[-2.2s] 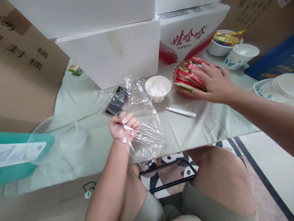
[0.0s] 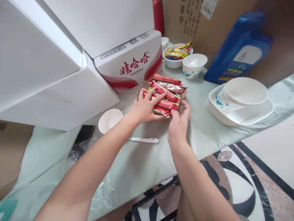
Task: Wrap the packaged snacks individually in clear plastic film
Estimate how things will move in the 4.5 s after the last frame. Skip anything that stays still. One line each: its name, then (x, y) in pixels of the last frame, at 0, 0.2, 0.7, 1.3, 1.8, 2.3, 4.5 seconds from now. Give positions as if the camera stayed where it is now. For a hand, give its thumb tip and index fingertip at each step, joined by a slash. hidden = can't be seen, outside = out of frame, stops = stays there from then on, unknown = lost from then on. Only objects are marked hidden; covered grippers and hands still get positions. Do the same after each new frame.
bunch of red and green snack sticks: (162, 99) (172, 94) (173, 93) (173, 93) (173, 93) (178, 90) (183, 69)
amber glass snack bowl: (162, 101) (172, 95) (176, 93) (176, 93) (176, 93) (176, 90) (178, 73)
white paper bowl with teal print: (194, 66) (194, 66) (194, 66) (192, 62) (186, 55) (186, 55) hidden
left hand: (164, 119)/(164, 94) (173, 113)/(175, 88) (187, 84)/(189, 63) (194, 74)/(187, 66) (184, 58)/(185, 52) (170, 111)/(183, 86) (191, 42)/(178, 46)
right hand: (164, 115)/(169, 99) (177, 109)/(190, 97) (180, 120)/(188, 108) (179, 121)/(186, 109) (174, 120)/(179, 110) (173, 119)/(178, 110) (165, 142)/(166, 125)

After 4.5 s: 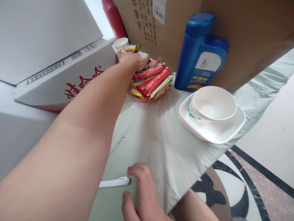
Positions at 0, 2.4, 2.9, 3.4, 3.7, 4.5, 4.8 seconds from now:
bunch of red and green snack sticks: (153, 80) (145, 53) (146, 52) hidden hidden hidden hidden
amber glass snack bowl: (150, 85) (145, 60) (144, 71) stops
left hand: (152, 53)/(141, 57) (167, 69)/(149, 55) (165, 71)/(147, 53) outside outside outside outside

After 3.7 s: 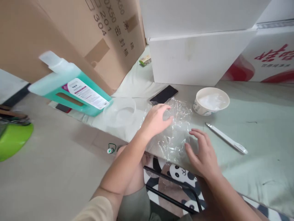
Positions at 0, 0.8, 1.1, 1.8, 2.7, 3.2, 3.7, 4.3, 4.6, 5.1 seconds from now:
clear plastic film sheet: (171, 128) (178, 136) (179, 133) (179, 140) (185, 137) (180, 137) (184, 147) (187, 163) (185, 148) (183, 154)
left hand: (172, 117)/(175, 110) (165, 126)/(168, 114) (173, 179)/(183, 156) (150, 141)/(152, 139) (158, 120)/(158, 121) (155, 123)/(152, 127) (155, 118)/(154, 121) (181, 169)/(196, 149) (184, 144)/(184, 140) (174, 134)/(176, 138)
right hand: (188, 143)/(189, 134) (210, 143)/(211, 132) (187, 165)/(186, 152) (209, 173)/(202, 172) (215, 147)/(222, 138) (212, 155)/(214, 144) (182, 165)/(175, 163) (201, 149)/(204, 156) (201, 151)/(201, 149) (216, 156)/(211, 161)

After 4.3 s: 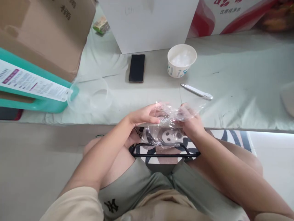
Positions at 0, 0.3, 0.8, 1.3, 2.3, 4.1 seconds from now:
clear plastic film sheet: (168, 122) (165, 111) (163, 115) (161, 111) (167, 108) hidden
left hand: (162, 124)/(173, 107) (163, 107)/(163, 105) (152, 100)/(154, 104) (155, 102)/(152, 88) (157, 109)/(155, 105) (140, 76)/(143, 80)
right hand: (176, 106)/(181, 111) (176, 106)/(177, 106) (187, 106)/(185, 111) (173, 109)/(174, 108) (175, 107)/(179, 103) (172, 56)/(175, 62)

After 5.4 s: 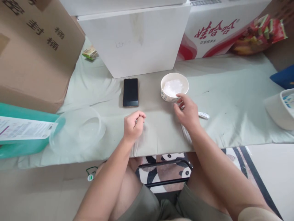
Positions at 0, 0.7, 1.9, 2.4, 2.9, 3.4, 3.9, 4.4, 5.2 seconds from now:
paper bowl holding crumpled film: (174, 87) (177, 92) (198, 87) stops
clear plastic bowl: (77, 132) (77, 112) (163, 84) stops
green-edged snack packets: (90, 53) (90, 53) (90, 53) (90, 53) (91, 55) (94, 87) (160, 115) (157, 110) (145, 114)
clear plastic film wrapping: hidden hidden hidden (50, 53) (89, 55) (79, 88) (163, 115) (161, 110) (145, 114)
white utility knife: (200, 115) (200, 115) (200, 115) (200, 115) (200, 115) (200, 115) (195, 112) (184, 115) (175, 111)
left hand: (141, 118)/(146, 120) (101, 131)/(104, 127) (135, 105)/(133, 108) (95, 107)/(94, 106) (84, 102)/(82, 102) (75, 108)/(74, 108) (165, 118)/(162, 111) (156, 111)/(154, 104) (146, 118)/(133, 104)
right hand: (175, 106)/(175, 97) (182, 104)/(180, 102) (175, 115)/(191, 123) (86, 91)/(85, 94) (89, 69)/(93, 65) (102, 94)/(100, 84) (182, 111)/(180, 106) (184, 119)/(183, 123) (175, 113)/(177, 116)

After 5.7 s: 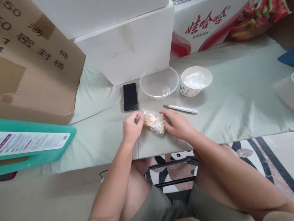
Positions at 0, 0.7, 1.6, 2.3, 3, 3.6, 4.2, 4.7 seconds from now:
green-edged snack packets: (153, 122) (160, 120) (156, 119) (158, 122) (155, 119) (154, 122) (192, 106) (200, 114)
clear plastic film wrapping: (153, 122) (156, 120) (154, 120) (153, 146) (151, 137) (144, 139) (150, 135) (152, 133)
left hand: (145, 116)/(144, 117) (145, 117)/(141, 110) (140, 120)/(140, 121) (134, 127)/(132, 124) (142, 126)/(139, 112) (131, 119)/(135, 116) (129, 119)/(123, 109) (129, 113)/(126, 115)
right hand: (166, 122)/(158, 115) (174, 118)/(170, 111) (171, 115)/(168, 116) (175, 136)/(171, 135) (165, 122)/(161, 111) (156, 129)/(147, 114) (191, 102)/(177, 97) (196, 112)/(197, 105)

